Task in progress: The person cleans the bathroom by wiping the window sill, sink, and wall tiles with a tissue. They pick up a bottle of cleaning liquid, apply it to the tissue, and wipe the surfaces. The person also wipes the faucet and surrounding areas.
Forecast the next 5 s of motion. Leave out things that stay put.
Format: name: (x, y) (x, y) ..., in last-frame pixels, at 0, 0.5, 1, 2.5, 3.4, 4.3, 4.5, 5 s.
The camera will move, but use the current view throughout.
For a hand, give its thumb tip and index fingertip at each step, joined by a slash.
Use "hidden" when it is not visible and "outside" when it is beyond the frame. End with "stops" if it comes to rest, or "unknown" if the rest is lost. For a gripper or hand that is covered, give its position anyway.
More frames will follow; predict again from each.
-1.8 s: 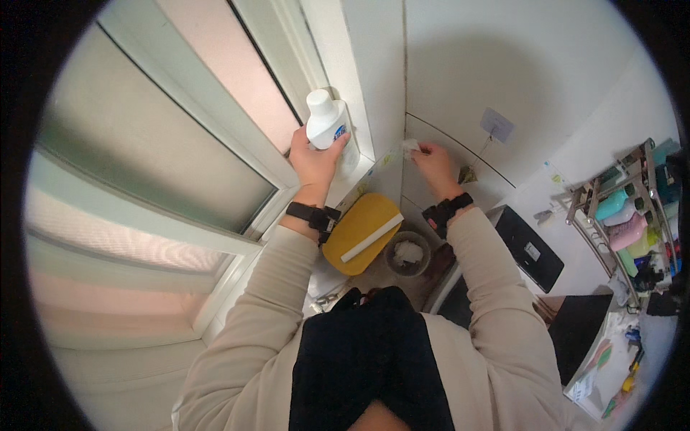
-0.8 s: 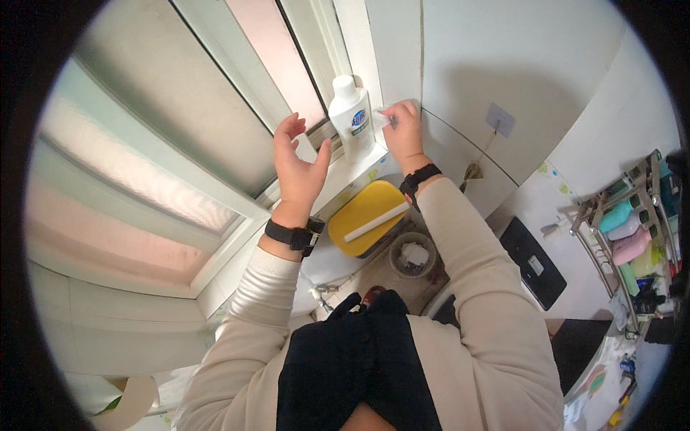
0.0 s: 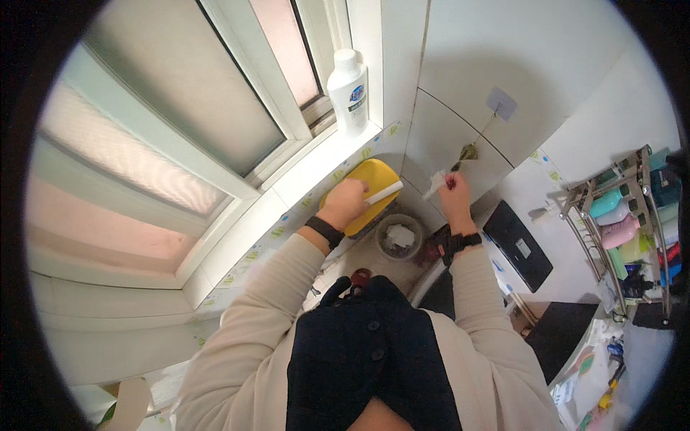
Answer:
white tissue: (434, 184) (463, 200) (431, 209) (266, 305) (315, 298) (282, 270) (284, 271) (298, 267)
left hand: (366, 202)/(364, 192) (399, 202)/(397, 176) (420, 210)/(419, 207) (249, 313)/(248, 310) (309, 311)/(310, 307) (289, 286)/(289, 282) (292, 285)/(290, 280) (299, 285)/(296, 280)
right hand: (440, 183)/(445, 180) (475, 196)/(476, 189) (447, 189)/(442, 184) (281, 292)/(284, 290) (328, 288)/(320, 292) (289, 273)/(285, 268) (290, 270)/(287, 268) (301, 265)/(299, 263)

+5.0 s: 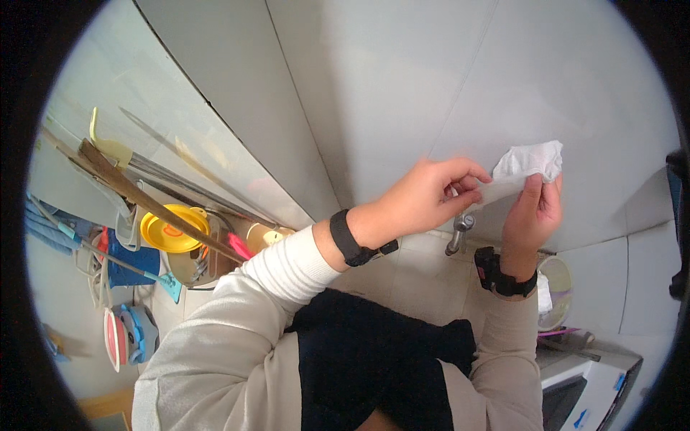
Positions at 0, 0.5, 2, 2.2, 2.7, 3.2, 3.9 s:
white tissue: (526, 165) (556, 77) (397, 193) (402, 198) (377, 192) (376, 125) (354, 160)
left hand: (476, 197)/(486, 180) (410, 156)/(410, 142) (388, 241)/(390, 240) (386, 248)/(387, 246) (399, 268)/(402, 267) (400, 268)/(403, 266) (370, 206)/(371, 192)
right hand: (533, 171)/(523, 166) (516, 99)/(525, 84) (388, 207)/(374, 188) (386, 211)/(378, 189) (358, 213)/(351, 189) (352, 162)/(350, 134) (356, 168)/(355, 158)

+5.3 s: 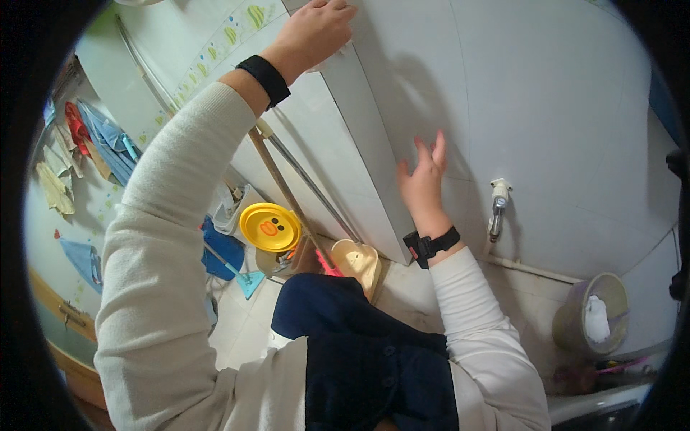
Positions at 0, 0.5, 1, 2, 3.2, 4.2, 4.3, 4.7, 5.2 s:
white tissue: (329, 56) (349, 34) (398, 175) (336, 70) (371, 140) (328, 33) (357, 59) (367, 83) (386, 171)
left hand: (333, 37)/(336, 21) (346, 56)/(340, 19) (386, 207)/(393, 162) (356, 120)/(353, 79) (403, 165)/(367, 126) (364, 67)/(308, 17) (378, 124)/(350, 59) (375, 148)/(358, 84) (381, 217)/(388, 168)
right hand: (405, 162)/(418, 140) (411, 168)/(420, 150) (444, 154)/(452, 144) (439, 156)/(448, 148) (439, 188)/(444, 176) (453, 193)/(458, 182) (450, 194)/(455, 183) (444, 195)/(449, 184) (440, 200)/(444, 190)

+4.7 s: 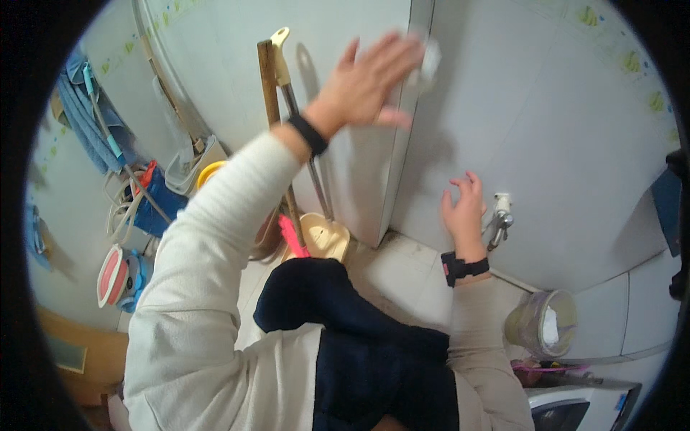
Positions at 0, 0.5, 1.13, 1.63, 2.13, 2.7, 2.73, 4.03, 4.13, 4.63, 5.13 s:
white tissue: (426, 62) (395, 155) (401, 151) (399, 147) (395, 174) hidden hidden (397, 121) (395, 120) (411, 120) (409, 115)
left hand: (408, 133)/(413, 59) (378, 202)/(399, 154) (373, 196)/(398, 155) (390, 179)/(401, 138) (375, 213)/(393, 176) (388, 138)/(403, 99) (387, 163)/(402, 125) (399, 152)/(392, 142) (397, 151)/(388, 139) stops
right hand: (447, 193)/(453, 183) (438, 197)/(444, 187) (415, 182)/(427, 160) (447, 167)/(457, 154) (451, 165)/(455, 158) (437, 167)/(439, 160) (437, 167)/(439, 161) (410, 109)/(415, 95) (401, 111)/(410, 97) (413, 101)/(414, 97) (412, 100)/(416, 97)

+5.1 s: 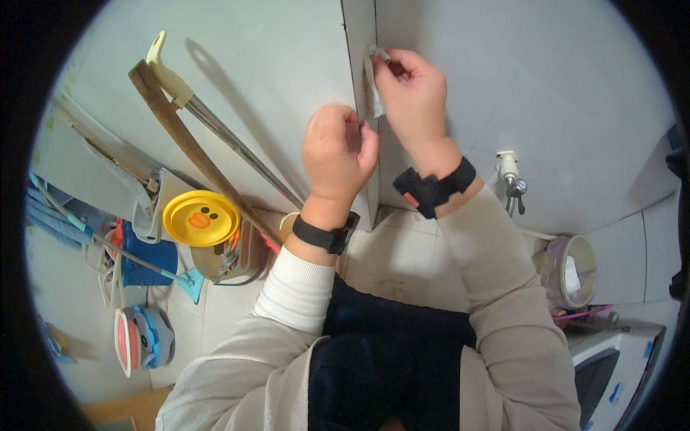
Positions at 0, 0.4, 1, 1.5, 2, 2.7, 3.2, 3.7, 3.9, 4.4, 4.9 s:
white tissue: (373, 83) (365, 78) (366, 56) (372, 80) (375, 157) (363, 106) (368, 106) (373, 160) (378, 83) (376, 171) (373, 184)
left hand: (363, 128)/(353, 122) (364, 129)/(352, 122) (364, 131)/(350, 122) (344, 136)/(351, 121) (338, 136)/(349, 122) (333, 134)/(347, 121) stops
right hand: (372, 61)/(376, 57) (368, 66)/(371, 63) (370, 43)/(375, 42) (370, 85)/(375, 79) (369, 148)/(373, 146) (365, 120)/(372, 120) (373, 100)/(381, 102) (373, 150)/(379, 152) (377, 92)/(383, 94) (377, 155)/(381, 154) (374, 171)/(379, 169)

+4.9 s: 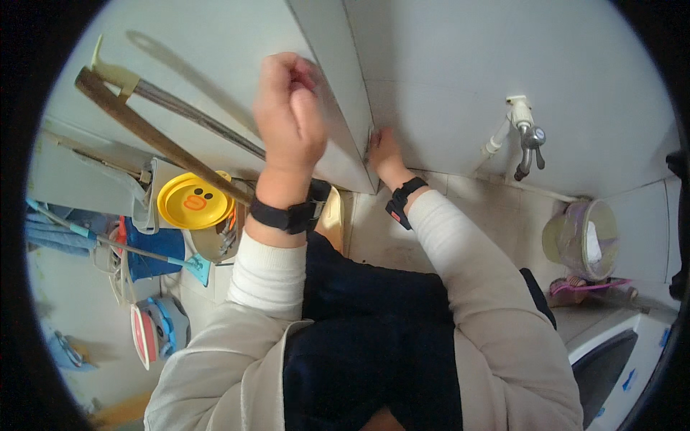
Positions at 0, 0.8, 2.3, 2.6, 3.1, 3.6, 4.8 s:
white tissue: (370, 142) (365, 108) (341, 127) (371, 187) (360, 127) (358, 123) (352, 133)
right hand: (370, 128)/(376, 126) (372, 118)/(374, 111) (344, 147)/(343, 137) (369, 178)/(370, 180) (359, 142)/(359, 139) (356, 128)/(358, 126) (355, 131)/(356, 129)

